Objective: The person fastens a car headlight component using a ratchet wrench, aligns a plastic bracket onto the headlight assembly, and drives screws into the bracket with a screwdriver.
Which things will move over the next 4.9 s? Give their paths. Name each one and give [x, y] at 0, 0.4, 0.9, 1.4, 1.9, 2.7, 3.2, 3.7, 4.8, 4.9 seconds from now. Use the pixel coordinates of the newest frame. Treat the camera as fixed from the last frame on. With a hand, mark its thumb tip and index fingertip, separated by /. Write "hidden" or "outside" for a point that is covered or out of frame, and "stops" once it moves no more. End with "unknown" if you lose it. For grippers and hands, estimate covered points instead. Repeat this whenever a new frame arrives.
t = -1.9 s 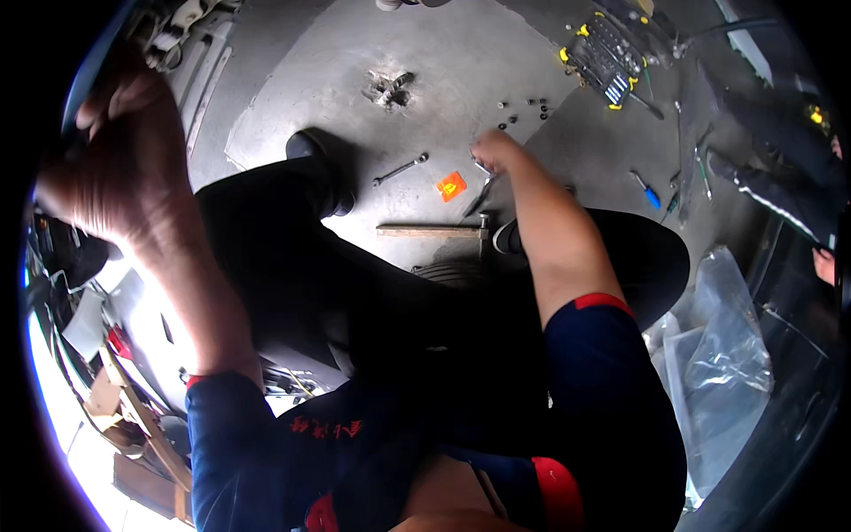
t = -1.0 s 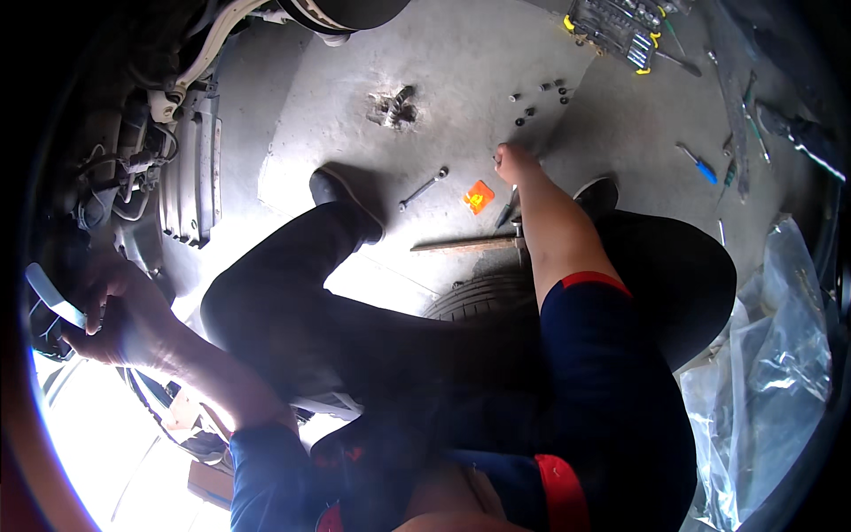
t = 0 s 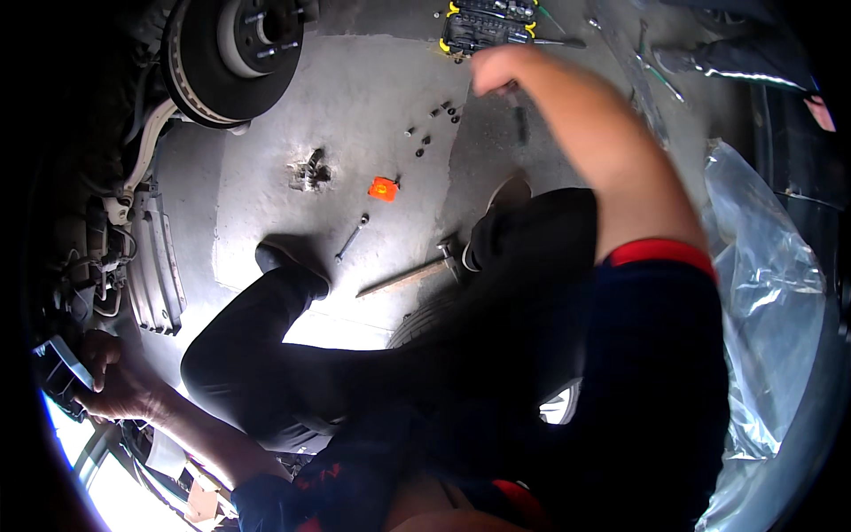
ratchet wrench with dark handle: [519, 117] [540, 159] [538, 140] [538, 140] [538, 140] [528, 181] [525, 194] hidden [555, 174] [555, 174]
gray-handled screwdriver: [561, 41] [561, 41] [582, 48] [560, 77] [486, 133] [514, 156] [508, 160] [525, 159] [520, 149] [517, 145]
black plastic bracket: [69, 362] [65, 383] hidden hidden hidden hidden hidden hidden hidden hidden
left hand: [84, 394]/[73, 344] [82, 388]/[72, 331] [76, 385]/[71, 344] [76, 383]/[70, 346] [72, 388]/[65, 351] [74, 394]/[66, 360] stops
right hand: [488, 90]/[497, 92] [533, 139]/[530, 135] [549, 62]/[558, 43] [563, 81]/[565, 79] [483, 140]/[490, 140] [516, 159]/[518, 166] [509, 157]/[503, 153] [524, 160]/[524, 155] [519, 127]/[514, 120] [528, 123]/[523, 115]

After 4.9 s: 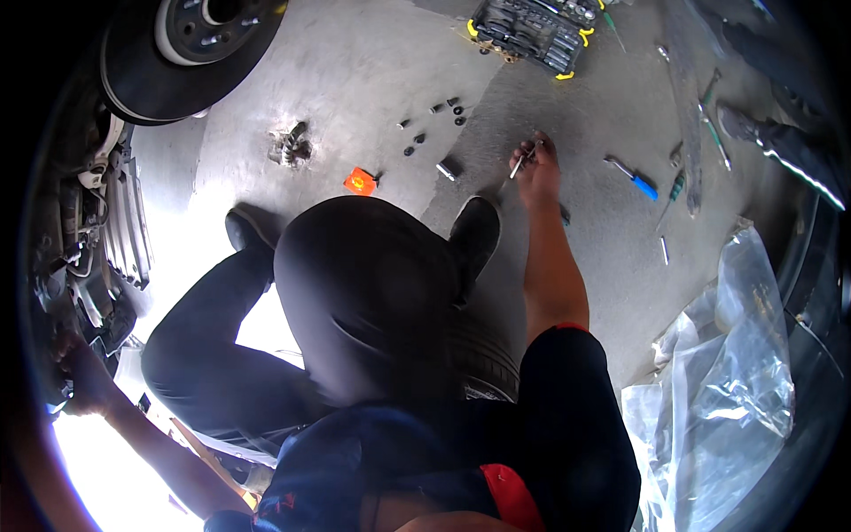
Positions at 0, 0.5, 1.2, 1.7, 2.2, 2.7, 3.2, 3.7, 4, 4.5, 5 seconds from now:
gray-handled screwdriver: [516, 168] [506, 165] [508, 169] [508, 173] [511, 169] [414, 180] [405, 161] [189, 296] [213, 286] [217, 307] [222, 309]
black plastic bracket: hidden hidden hidden hidden hidden hidden hidden [49, 321] [55, 321] [60, 300] [59, 332]
right hand: [538, 143]/[536, 131] [523, 141]/[522, 128] [529, 141]/[528, 130] [526, 140]/[526, 130] [515, 159]/[528, 143] [404, 180]/[407, 173] [386, 149]/[390, 142] [166, 290]/[181, 291] [198, 278]/[208, 289] [177, 254]/[174, 254] [187, 269]/[183, 261]

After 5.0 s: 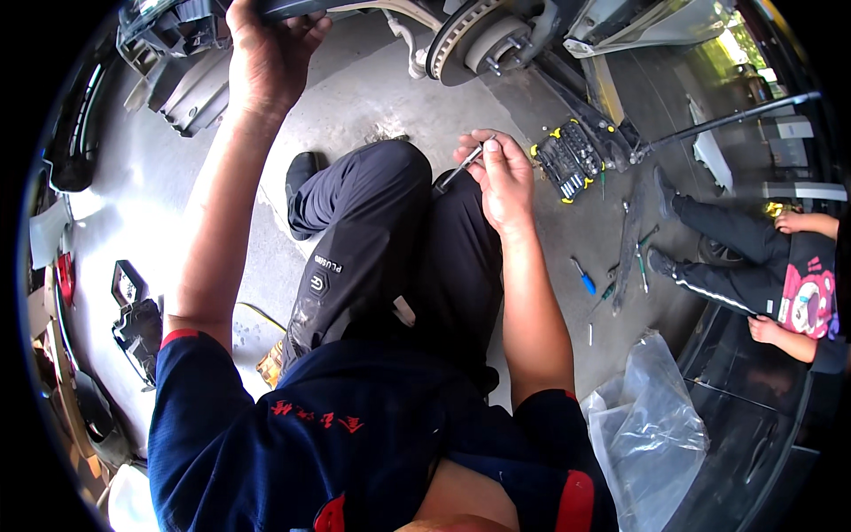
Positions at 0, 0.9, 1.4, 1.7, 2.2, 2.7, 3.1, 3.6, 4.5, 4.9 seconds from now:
gray-handled screwdriver: [453, 174] [452, 177] [453, 178] [452, 176] [450, 177] [454, 173] [443, 175] [384, 46] [317, 41] [340, 43]
black plastic bracket: [299, 7] outside hidden hidden hidden hidden outside outside outside outside
right hand: [491, 141]/[476, 135] [470, 154]/[473, 137] [495, 145]/[477, 136] [493, 144]/[488, 132] [493, 143]/[488, 138] [473, 158]/[480, 135] [447, 159]/[467, 118] [303, 5]/[303, 10] [259, 0]/[264, 12] outside

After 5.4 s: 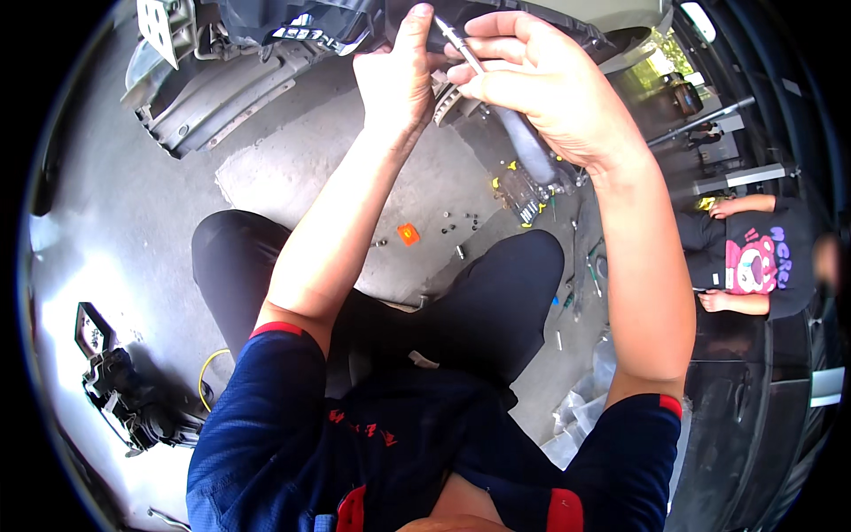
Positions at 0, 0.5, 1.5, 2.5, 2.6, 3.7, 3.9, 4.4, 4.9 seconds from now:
gray-handled screwdriver: [500, 106] [481, 126] [517, 105] [504, 104] [505, 103] [509, 97] [519, 95] [530, 101] [525, 105]
black plastic bracket: [485, 19] [487, 29] [508, 43] [494, 41] [493, 42] [483, 39] [479, 38] [474, 34] [466, 25]
left hand: [418, 11]/[421, 17] [415, 14]/[421, 33] [428, 19]/[428, 20] [416, 12]/[415, 13] [416, 11]/[416, 14] [372, 21]/[427, 11] [382, 21]/[425, 13] [415, 30]/[423, 23] [421, 30]/[425, 22]
right hand: [470, 72]/[465, 27] [474, 112]/[466, 66] [516, 118]/[508, 96] [505, 123]/[514, 96] [506, 121]/[515, 94] [513, 114]/[511, 90] [522, 119]/[524, 82] [530, 118]/[535, 87] [536, 111]/[518, 108]

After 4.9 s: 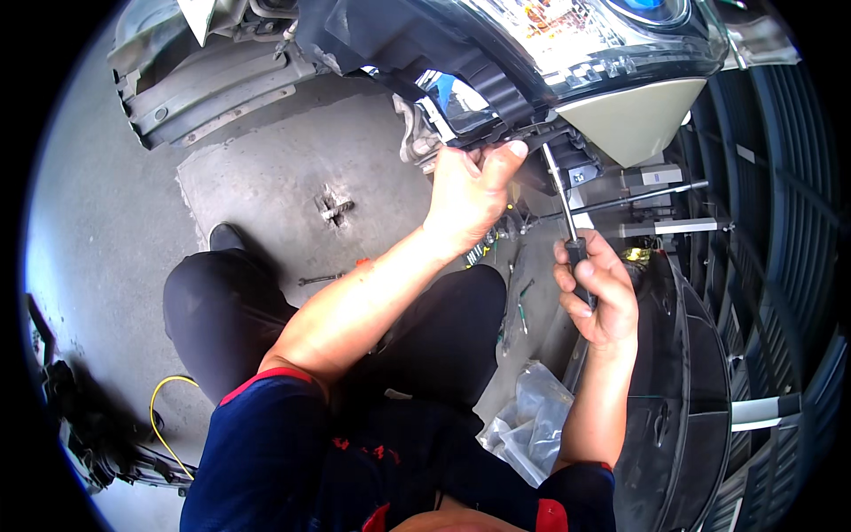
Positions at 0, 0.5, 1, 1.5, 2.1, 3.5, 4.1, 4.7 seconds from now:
gray-handled screwdriver: [574, 239] [572, 238] [564, 235] [562, 233] [563, 227] [564, 235] [567, 235] [573, 237]
black plastic bracket: [558, 154] [556, 156] [548, 157] [541, 153] [548, 158] [550, 171] [554, 163] [559, 154]
left hand: [521, 143]/[514, 123] [519, 147]/[509, 124] [485, 123]/[508, 119] [474, 115]/[506, 112] [493, 140]/[507, 127] [518, 141]/[516, 125] [528, 157]/[522, 127] [535, 167]/[528, 138]
right hand: [584, 251]/[565, 237] [594, 244]/[565, 238] [577, 245]/[559, 239] [580, 249]/[564, 246] [567, 251]/[562, 236] [562, 253]/[575, 222] [558, 248]/[577, 221] [592, 247]/[560, 227]

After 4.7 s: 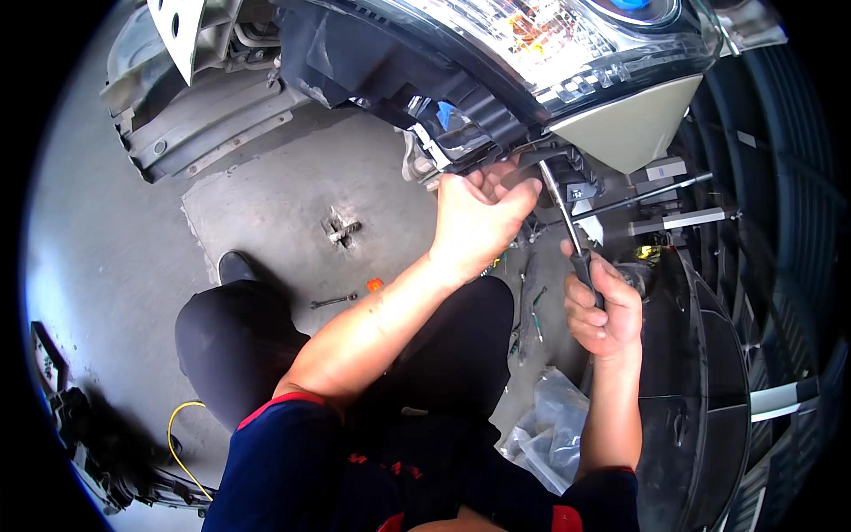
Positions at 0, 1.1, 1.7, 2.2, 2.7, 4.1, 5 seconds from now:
gray-handled screwdriver: [578, 253] [571, 257] [562, 256] [558, 254] [563, 250] [565, 254] [559, 248]
black plastic bracket: [558, 170] [559, 173] [552, 174] [546, 178] [543, 168] [523, 173] [511, 164]
left hand: [535, 185]/[527, 155] [533, 182]/[527, 150] [520, 175]/[512, 146] [518, 169]/[516, 156] [514, 161]/[515, 167] [499, 143]/[502, 143] [495, 146]/[484, 141]
right hand: [598, 262]/[565, 244] [583, 263]/[556, 258] [583, 263]/[553, 253] [578, 267]/[554, 256] [567, 277]/[570, 256] [566, 289]/[577, 261] [584, 272]/[549, 258]

